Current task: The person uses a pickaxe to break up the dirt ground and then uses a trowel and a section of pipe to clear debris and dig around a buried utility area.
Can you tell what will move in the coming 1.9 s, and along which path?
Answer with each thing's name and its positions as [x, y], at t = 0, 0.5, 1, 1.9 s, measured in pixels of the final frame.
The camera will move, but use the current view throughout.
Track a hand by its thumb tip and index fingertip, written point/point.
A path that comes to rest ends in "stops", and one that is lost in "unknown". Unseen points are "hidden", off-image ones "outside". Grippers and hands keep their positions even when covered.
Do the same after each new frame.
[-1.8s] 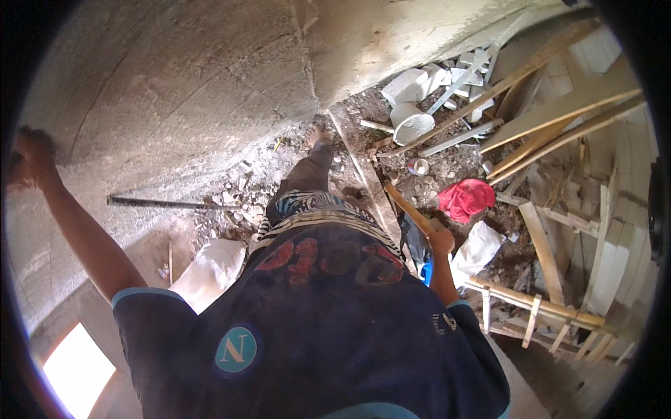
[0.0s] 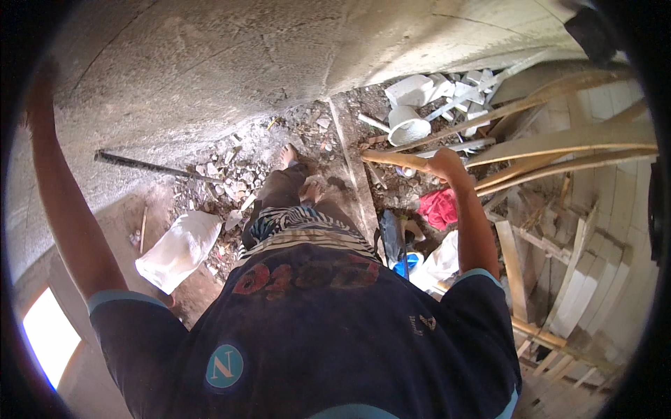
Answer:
short wooden stick: [410, 161] [395, 107] [397, 75] [397, 75]
right hand: [425, 164]/[438, 168] [415, 113]/[426, 107] [400, 99]/[404, 100] [338, 53]/[333, 45]

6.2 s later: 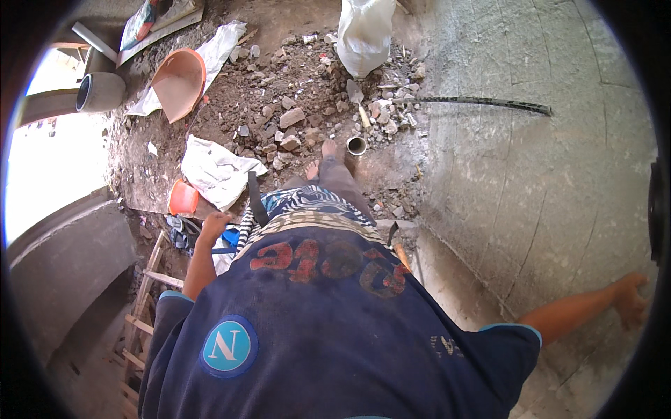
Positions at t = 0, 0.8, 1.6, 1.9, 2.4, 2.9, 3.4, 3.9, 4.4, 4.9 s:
left hand: [231, 217]/[228, 219] [261, 221]/[259, 227] [352, 267]/[355, 275] [332, 255]/[332, 261] [338, 241]/[345, 249] [309, 225]/[317, 231] [307, 245]/[308, 256] [312, 217]/[313, 225] [323, 231]/[336, 232] [327, 210]/[323, 214]

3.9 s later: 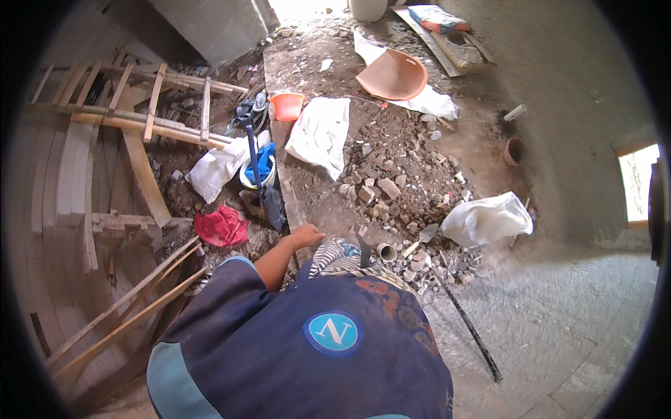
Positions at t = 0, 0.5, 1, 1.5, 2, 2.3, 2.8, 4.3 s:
left hand: [323, 237]/[314, 239] [315, 251]/[312, 262] [343, 248]/[334, 245] [257, 347]/[381, 366] outside [159, 331]/outside [290, 215]/[289, 216] [303, 220]/[299, 219]
right hand: [408, 329]/[415, 325] [418, 330]/[426, 324] [427, 312]/[428, 311] [416, 321]/[416, 322] [387, 337]/[386, 339] [401, 324]/[402, 325] [398, 322]/[400, 323] [437, 312]/[443, 311]

